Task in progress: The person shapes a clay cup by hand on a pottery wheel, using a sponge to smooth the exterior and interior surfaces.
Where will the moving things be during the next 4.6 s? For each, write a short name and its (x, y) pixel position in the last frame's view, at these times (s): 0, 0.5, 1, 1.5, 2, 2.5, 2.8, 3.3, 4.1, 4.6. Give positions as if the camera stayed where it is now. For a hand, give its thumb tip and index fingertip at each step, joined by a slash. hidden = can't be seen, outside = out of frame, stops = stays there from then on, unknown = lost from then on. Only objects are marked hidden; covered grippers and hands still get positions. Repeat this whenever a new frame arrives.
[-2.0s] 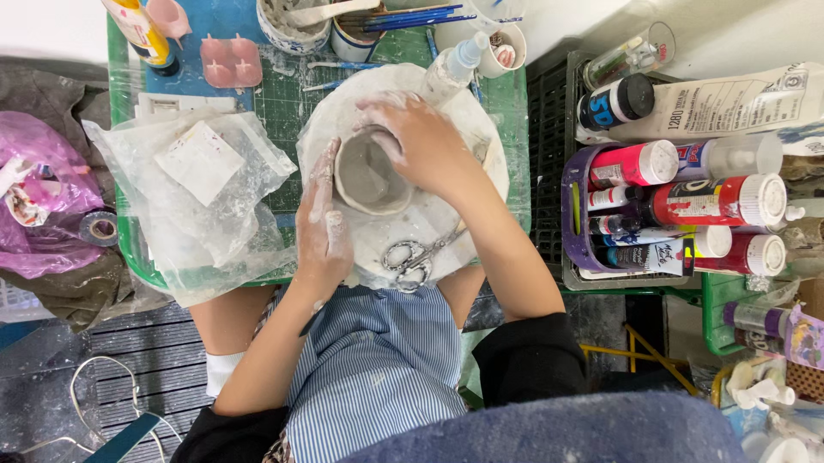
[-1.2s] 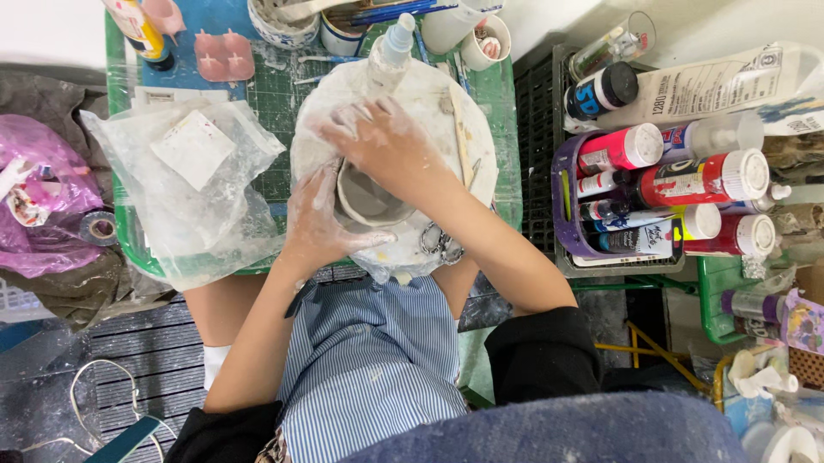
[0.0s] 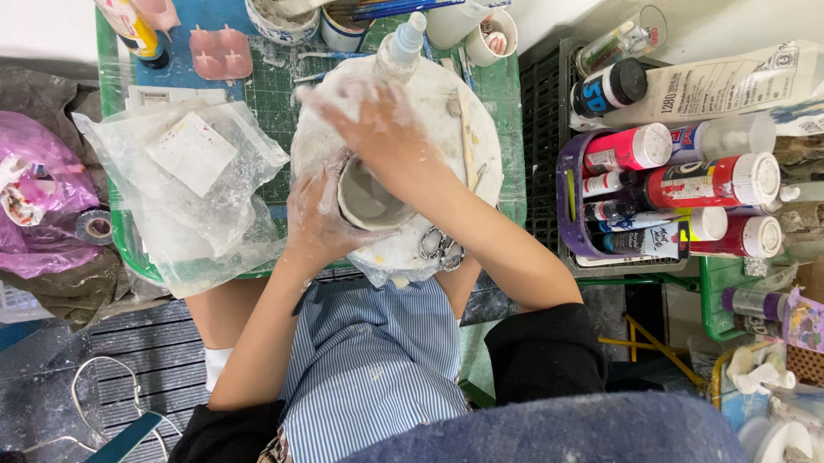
clear spray bottle with blue top: (400, 54) (400, 54) (400, 54) (400, 54) (400, 54) (395, 67) (491, 92) (424, 180) (420, 179) (429, 172)
right hand: (374, 137)/(311, 91) (374, 220)/(378, 172) (371, 205)/(376, 163) (389, 168)/(367, 91) (415, 240)/(412, 210) (372, 102)/(403, 26) (455, 122)/(514, 51) (438, 199)/(386, 178) (430, 200)/(383, 179) (435, 187)/(390, 172)

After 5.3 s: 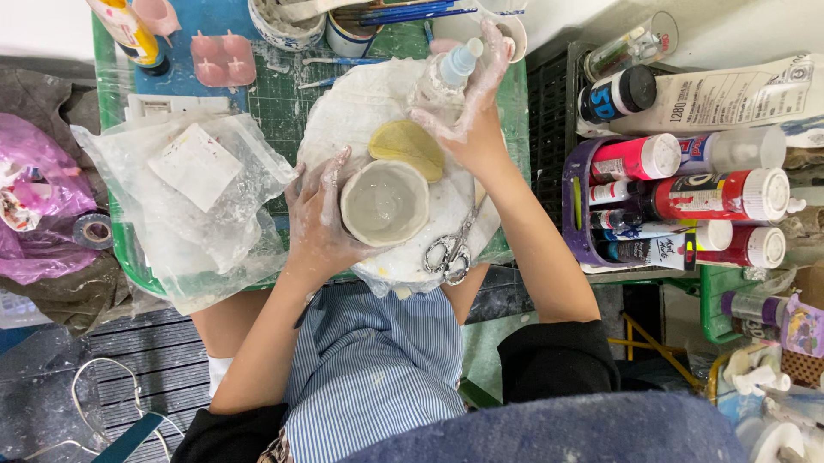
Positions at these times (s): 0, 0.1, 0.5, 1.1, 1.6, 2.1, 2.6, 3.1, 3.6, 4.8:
grey clay cup: (384, 203) (385, 203) (386, 207) (383, 206) (385, 209) (429, 232) (471, 212) (474, 212) (475, 210) (468, 221)
clear spray bottle with blue top: (447, 77) (403, 176) stops
left hand: (395, 238)/(349, 161) (396, 238)/(350, 160) (401, 237)/(359, 166) (398, 239)/(359, 167) (398, 241)/(356, 167) (419, 294)/(375, 221) (463, 272)/(453, 185) (465, 262)/(446, 178) (467, 263)/(446, 177) (453, 258)/(458, 183)
right hand: (414, 107)/(491, 28) (428, 109)/(512, 34) (384, 273)/(400, 197) (396, 273)/(387, 225) (400, 279)/(399, 206) (459, 237)/(443, 205) (442, 268)/(474, 197) (449, 274)/(457, 207) (453, 261)/(467, 194) (494, 210)/(506, 172)

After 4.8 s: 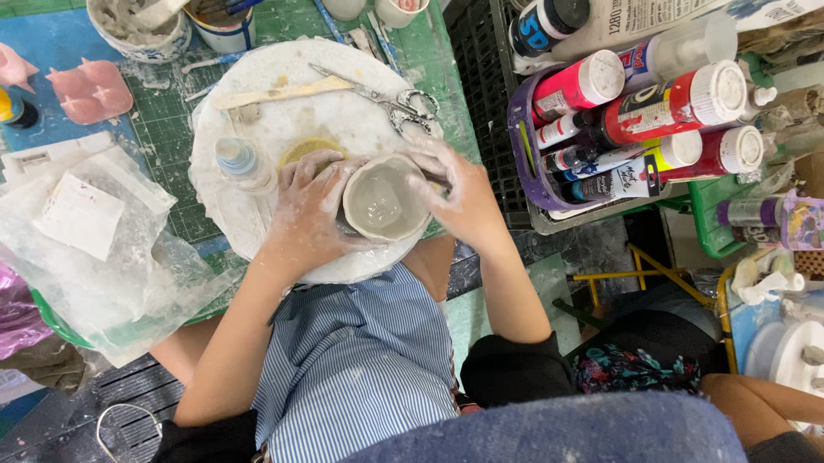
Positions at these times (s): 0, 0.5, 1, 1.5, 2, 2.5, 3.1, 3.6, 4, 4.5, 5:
grey clay cup: (386, 199) (385, 196) (383, 201) (377, 208) (379, 202) (367, 201) (370, 197) (377, 183) (378, 182) (382, 185) (378, 191)
left hand: (383, 241)/(363, 162) (384, 250)/(362, 156) (383, 246)/(351, 162) (375, 245)/(350, 171) (372, 247)/(333, 160) (298, 173)/(286, 126) (326, 233)/(306, 183) (306, 203)/(347, 141) (332, 176)/(347, 140) (302, 191)/(348, 139) (331, 149)/(360, 127)
right hand: (412, 181)/(413, 137) (402, 164)/(408, 104) (370, 152)/(318, 116) (357, 174)/(315, 156) (405, 195)/(410, 155) (331, 254)/(433, 175) (347, 254)/(433, 174) (471, 184)/(427, 129) (472, 185)/(425, 129) (477, 198)/(437, 134) (462, 202)/(407, 141)

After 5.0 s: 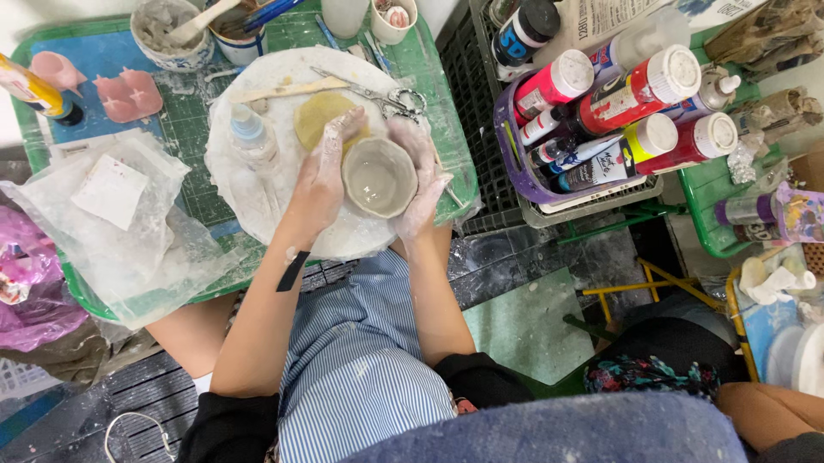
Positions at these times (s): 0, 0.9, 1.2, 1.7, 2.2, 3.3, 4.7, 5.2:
grey clay cup: (380, 177) (379, 178) (377, 179) (377, 179) (377, 180) (371, 111) stops
round yellow sponge: (328, 121) (328, 121) (328, 121) (328, 121) (328, 121) (328, 121) (328, 121) (289, 134)
left hand: (334, 131)/(361, 116) (329, 125)/(339, 96) (373, 165)/(376, 135) (370, 174)/(350, 116) (380, 234)/(338, 134) (332, 219)/(276, 175) (183, 145)/(62, 91) (291, 155)/(285, 151)
right hand: (456, 179)/(405, 129) (470, 175)/(437, 132) (408, 165)/(398, 137) (449, 168)/(418, 134) (433, 188)/(434, 143) (378, 196)/(430, 155) (358, 157)/(435, 101) (352, 160)/(433, 110)

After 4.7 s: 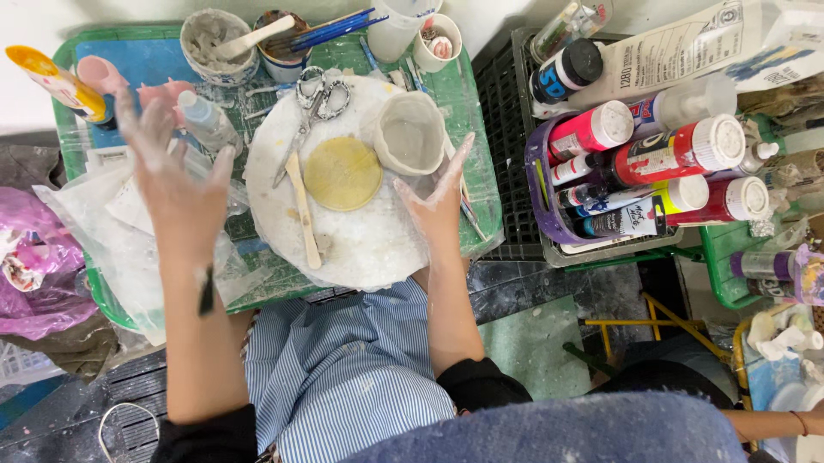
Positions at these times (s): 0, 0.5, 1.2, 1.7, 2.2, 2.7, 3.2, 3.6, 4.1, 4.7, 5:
grey clay cup: (409, 134) (409, 134) (409, 134) (409, 134) (409, 134) (409, 134) (409, 134) (409, 134) (409, 144) (416, 153) (421, 165)
round yellow sponge: (342, 174) (347, 164) (198, 154) (185, 356) (148, 313) (73, 345) (144, 203) stops
small grey clay scrap: (323, 242) (323, 242) (323, 242) (361, 240) (207, 254) hidden hidden hidden hidden hidden hidden
left hand: (233, 160)/(126, 102) (336, 180)/(330, 175) (154, 170)/(159, 161) (150, 300)/(155, 290) (75, 254)/(111, 248) (3, 266)/(55, 270) (129, 191)/(86, 173) (387, 215)/(354, 136) (393, 214)/(344, 125) (406, 227)/(371, 171) (411, 236)/(365, 174)
right hand: (394, 182)/(474, 135) (389, 185)/(473, 144) (327, 265)/(327, 226) (321, 250)/(322, 237) (194, 284)/(193, 260) (209, 276)/(182, 249) (286, 351)/(259, 319) (397, 203)/(459, 137) (392, 184)/(461, 111) (390, 191)/(477, 134) (406, 199)/(478, 150)

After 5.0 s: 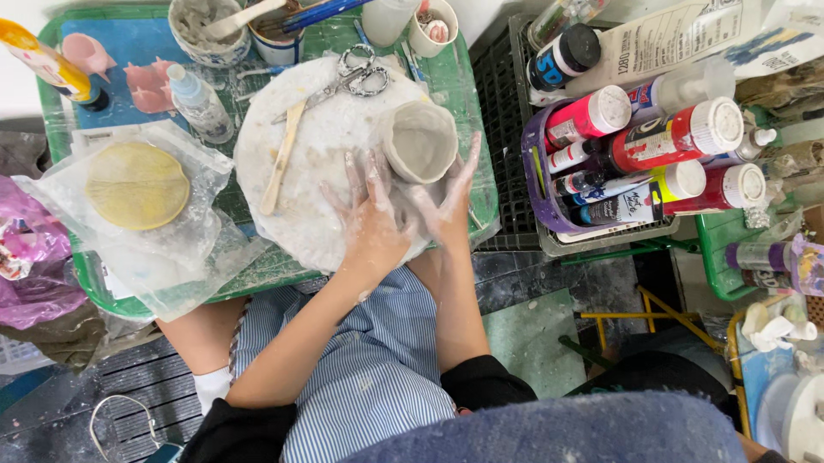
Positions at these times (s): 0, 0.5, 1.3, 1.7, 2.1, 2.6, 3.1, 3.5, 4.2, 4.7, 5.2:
grey clay cup: (418, 141) (418, 141) (429, 157) (426, 151) (425, 152) (421, 156) (425, 165) (428, 161) (429, 165) (425, 171) (425, 171)
left hand: (412, 220)/(366, 156) (419, 220)/(369, 157) (432, 211)/(384, 104) (442, 196)/(384, 92) (388, 114)/(421, 107) (366, 108)/(419, 111) (381, 120)/(418, 115) (385, 117)/(424, 119) (380, 119)/(428, 126) (369, 125)/(410, 129) (370, 121)/(412, 130)
right hand: (407, 182)/(480, 133) (473, 172)/(485, 143) (478, 170)/(477, 128) (503, 137)/(459, 108) (501, 133)/(445, 104) (474, 136)/(460, 102) (415, 144)/(383, 67) (426, 150)/(393, 66) (433, 144)/(403, 45) (410, 147)/(357, 70) (419, 119)/(360, 67)

